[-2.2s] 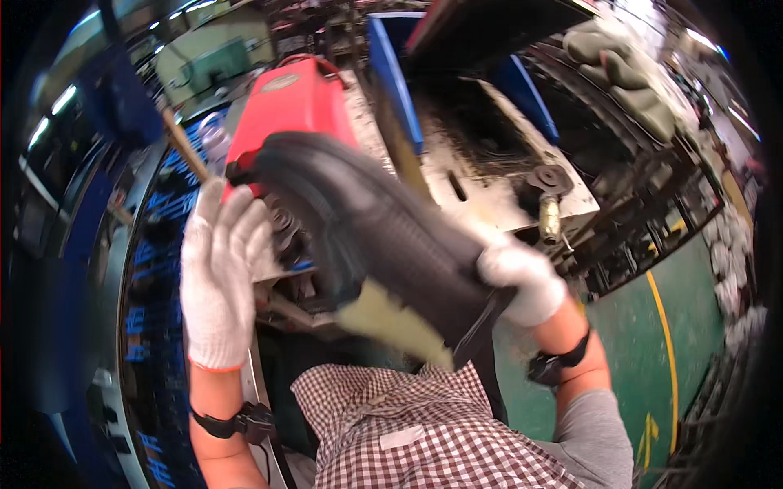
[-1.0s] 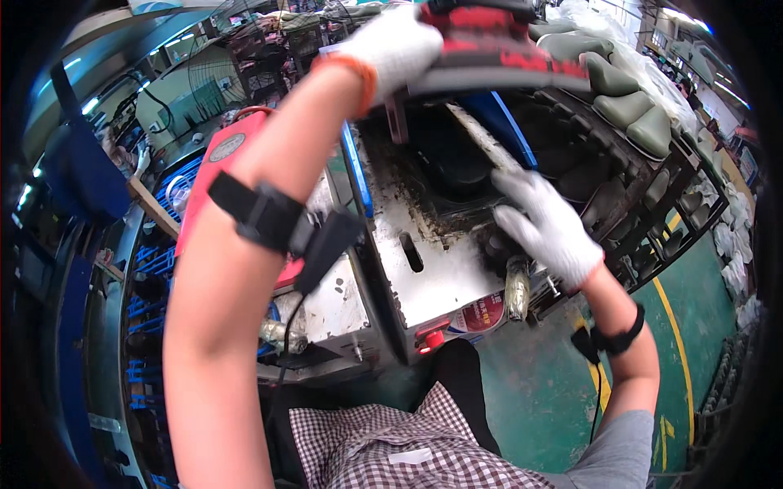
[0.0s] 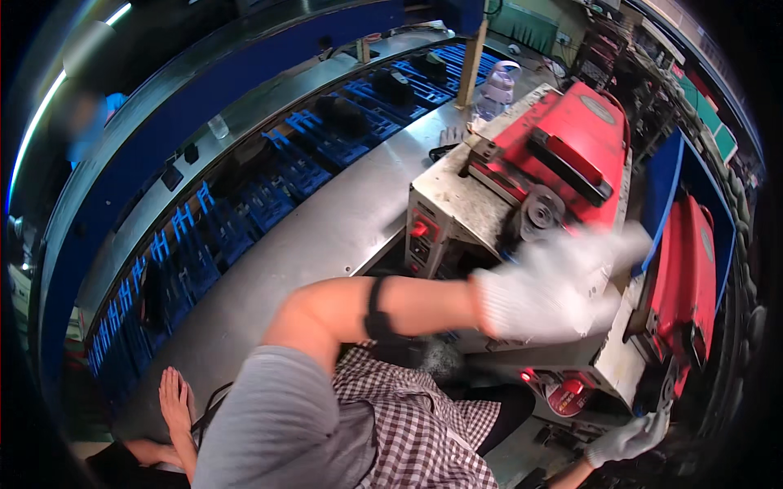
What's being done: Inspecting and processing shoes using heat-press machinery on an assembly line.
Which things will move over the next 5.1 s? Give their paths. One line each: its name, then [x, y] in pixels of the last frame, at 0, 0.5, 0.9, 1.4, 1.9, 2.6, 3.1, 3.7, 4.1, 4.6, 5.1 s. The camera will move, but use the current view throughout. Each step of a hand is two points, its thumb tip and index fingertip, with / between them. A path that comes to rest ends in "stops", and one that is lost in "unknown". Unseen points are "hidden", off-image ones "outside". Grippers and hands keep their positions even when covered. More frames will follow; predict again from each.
black loafer on last marked 39: [245, 159] [237, 178] [238, 174] [287, 214] [292, 230] [277, 231] [272, 234] [265, 248] stops
red press lid with black handle: [565, 156] [565, 156] [565, 156] [565, 156] [565, 156] [565, 156] [565, 156] [565, 156] [565, 156] [599, 160] [651, 75]
metal locking lever with taped handle: [538, 226] [556, 248] [561, 253] [562, 253] [559, 252] [563, 250] [564, 249] [564, 250] [539, 256] [505, 235] [505, 235]
left hand: [595, 294]/[619, 234] [245, 159]/[266, 166] [268, 151]/[270, 158] [305, 271]/[265, 224] [321, 300]/[264, 246] [312, 292]/[261, 245] [306, 292]/[255, 253] [289, 250]/[252, 217] [513, 197]/[537, 156] [586, 111]/[609, 96] [618, 51]/[636, 16]
right hand: [651, 416]/[663, 411] [570, 303]/[583, 274] [574, 301]/[584, 284] [572, 292]/[583, 272] [568, 283]/[578, 262] [571, 282]/[581, 263] [571, 282]/[580, 260] [579, 275]/[583, 255] [549, 266]/[542, 246] [541, 255]/[534, 238] [563, 151]/[582, 144]

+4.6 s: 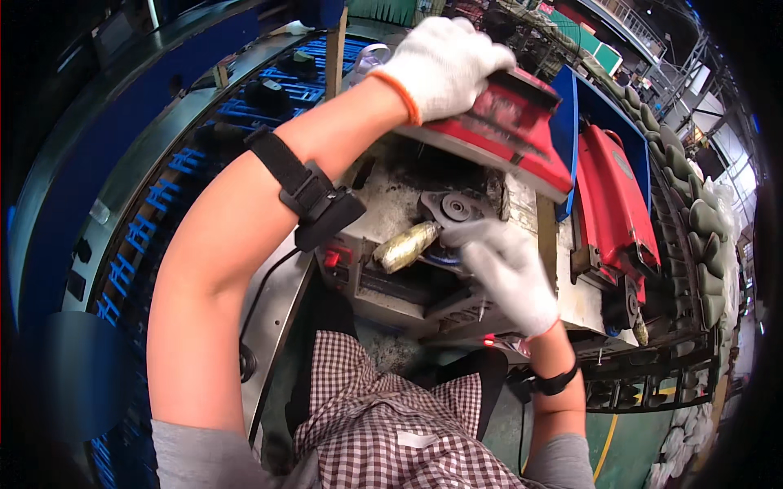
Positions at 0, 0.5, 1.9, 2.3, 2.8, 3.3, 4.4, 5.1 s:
black loafer on last marked 39: [245, 362] [245, 362] [245, 362] [245, 362] [245, 362] [245, 362] [223, 352] [478, 138]
black loafer on green last: hidden [464, 135] [329, 327] [292, 275] [190, 182] [201, 169] stops
red press lid with black handle: [495, 122] [548, 31] [487, 34] stops
left hand: [479, 81]/[502, 60] [516, 14]/outside [253, 297]/[279, 283] [287, 328]/[279, 289] [195, 166]/[187, 171] [231, 232]/[214, 208] [240, 366]/[227, 321] [285, 129]/[259, 57]
right hand: [468, 245]/[452, 228] [454, 122]/[470, 109] [377, 349]/[333, 341] [340, 307]/[315, 281] [351, 327]/[339, 309] [356, 328]/[347, 315] [277, 350]/[264, 315] [514, 118]/[494, 121]

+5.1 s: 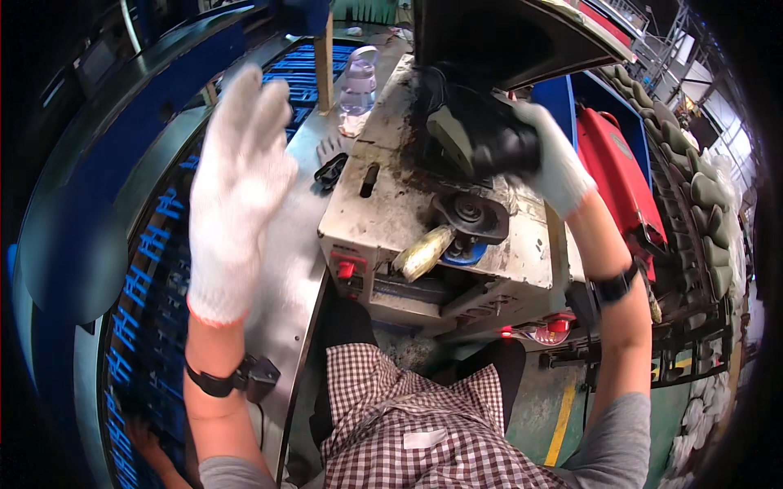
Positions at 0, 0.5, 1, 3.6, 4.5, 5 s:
black loafer on last marked 39: [480, 134] [463, 117] [462, 131] hidden hidden hidden
red press lid with black handle: [618, 177] [618, 177] [618, 177] [618, 177] [687, 142] [669, 142]
red press lid with black handle: [520, 37] [521, 31] [513, 69] [463, 128] stops
left hand: [291, 151]/[250, 74] outside [559, 38]/[544, 32] [529, 149]/[509, 123] [700, 165]/[700, 145] [636, 211]/[621, 159]
right hand: [513, 111]/[493, 115] [432, 128]/[459, 109] [502, 268]/[471, 268] [647, 294]/[652, 289] [598, 207]/[606, 181] unknown

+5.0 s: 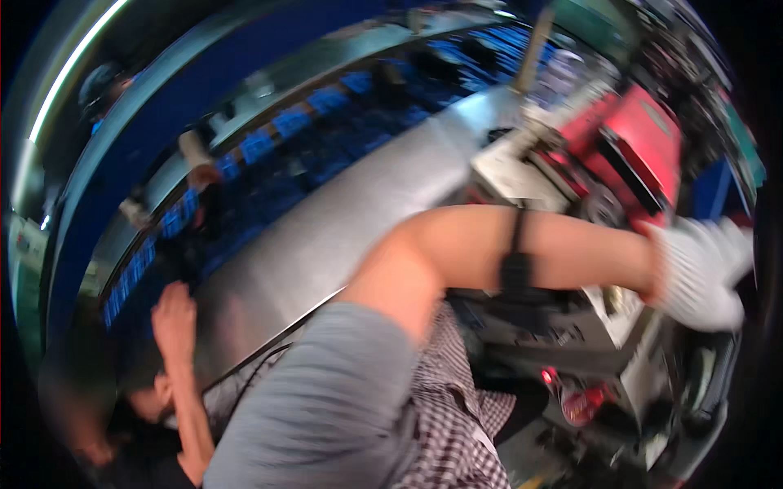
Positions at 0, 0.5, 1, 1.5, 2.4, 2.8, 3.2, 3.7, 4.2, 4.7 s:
black loafer on green last: hidden [471, 298] [437, 286] [402, 265] [270, 262] [270, 263] [267, 265] [272, 262] stops
left hand: [722, 310]/[732, 258] [467, 230]/[482, 216] [409, 222]/[429, 206] [369, 233]/[371, 192] [210, 248]/[216, 222] [208, 239]/[223, 220] [217, 236]/[223, 218] [203, 237]/[222, 216] [215, 238]/[226, 212] [230, 248]/[231, 215]

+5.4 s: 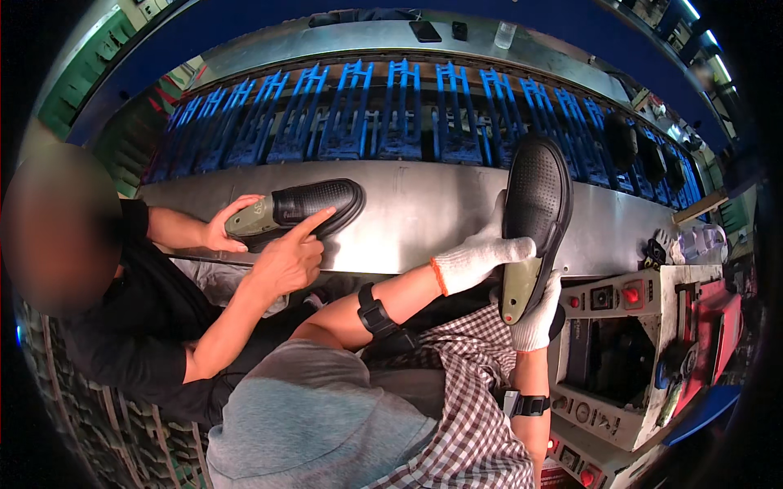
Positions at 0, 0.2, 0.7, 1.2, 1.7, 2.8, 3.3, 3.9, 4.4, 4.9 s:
black loafer on green last: [535, 222] [538, 221] [535, 224] [549, 245] [549, 240] [480, 215] [501, 223] [599, 179] [594, 123] [611, 136]
black loafer on green last: [297, 211] [297, 211] [297, 211] [297, 211] [297, 211] [297, 211] [297, 211] [297, 211] [297, 211] [454, 195]
left hand: [531, 245]/[522, 191] [536, 265]/[523, 187] [534, 274]/[510, 192] [531, 295]/[520, 205] [533, 291]/[522, 205] [484, 269]/[468, 176] [493, 277]/[481, 181] [601, 155]/[598, 166] [602, 136]/[571, 115] [487, 215]/[479, 162]
right hand: [561, 271]/[525, 256] [564, 270]/[528, 255] [548, 272]/[541, 258] [578, 247]/[585, 215] [572, 249]/[576, 213] [516, 195]/[511, 164] [550, 207]/[547, 174] [574, 357]/[575, 347] [560, 394]/[559, 387] [551, 377]/[551, 369]

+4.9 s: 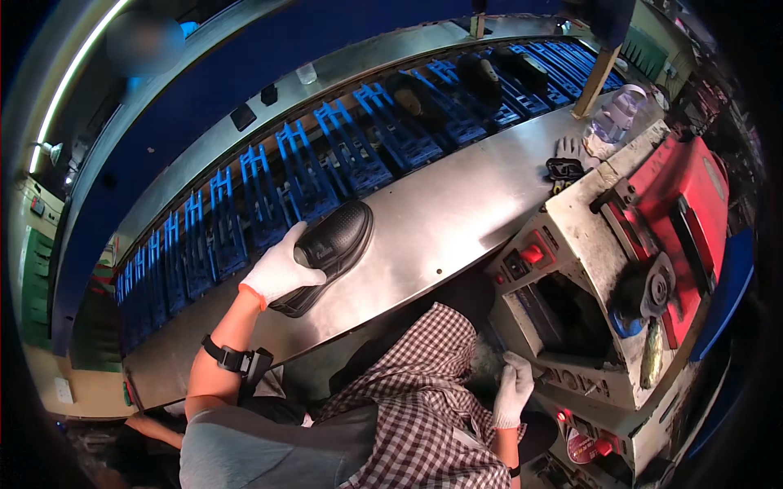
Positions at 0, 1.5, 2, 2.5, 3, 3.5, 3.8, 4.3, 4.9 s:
black loafer on green last: [416, 101] [436, 85] hidden hidden hidden hidden hidden hidden hidden
black loafer on green last: [323, 254] [506, 304] [627, 436] [719, 400] [713, 394] hidden hidden hidden hidden
left hand: [323, 275]/[306, 226] [466, 102]/[448, 93] [619, 158]/[627, 124] unknown
right hand: [509, 366]/[506, 358] [504, 379]/[510, 330] outside/[610, 443] unknown

